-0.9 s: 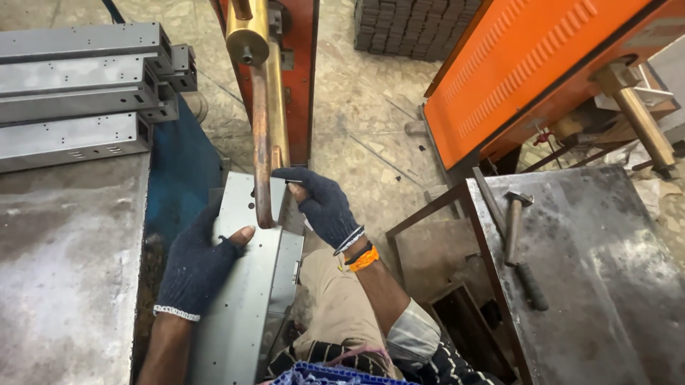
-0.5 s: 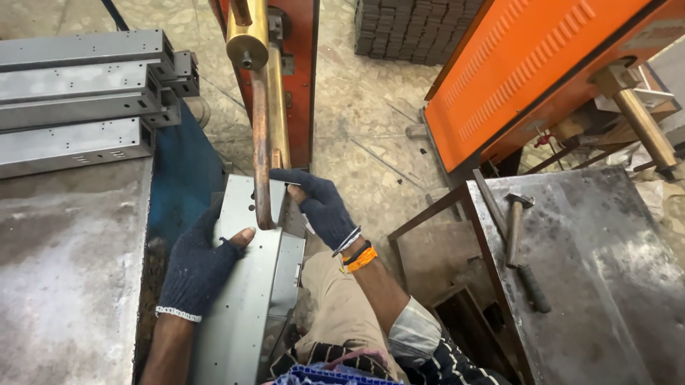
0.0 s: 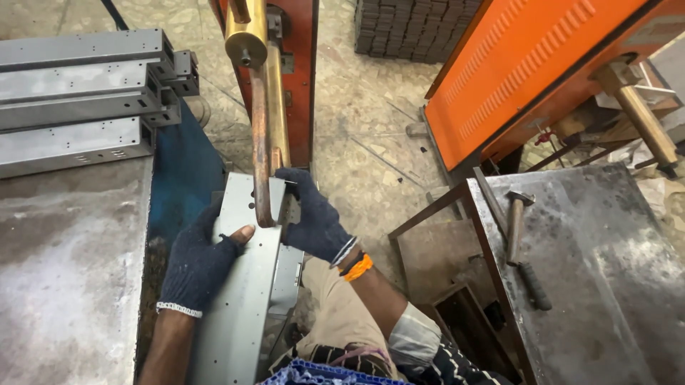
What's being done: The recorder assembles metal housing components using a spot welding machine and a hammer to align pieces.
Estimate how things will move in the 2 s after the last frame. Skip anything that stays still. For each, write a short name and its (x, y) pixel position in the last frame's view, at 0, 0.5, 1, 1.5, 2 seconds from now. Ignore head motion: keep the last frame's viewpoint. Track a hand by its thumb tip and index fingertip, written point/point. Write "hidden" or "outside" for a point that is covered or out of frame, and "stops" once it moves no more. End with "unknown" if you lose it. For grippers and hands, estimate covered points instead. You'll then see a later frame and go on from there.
grey sheet-metal housing: (243, 279) (240, 283) (234, 288) (229, 288) (235, 292)
left hand: (250, 230)/(229, 203) (251, 235)/(229, 203) (246, 239)/(226, 206) (240, 244)/(228, 218) (244, 247)/(225, 220)
right hand: (264, 227)/(277, 173) (266, 226)/(284, 176) (262, 233)/(280, 185) (268, 231)/(281, 186) (283, 206)/(278, 193)

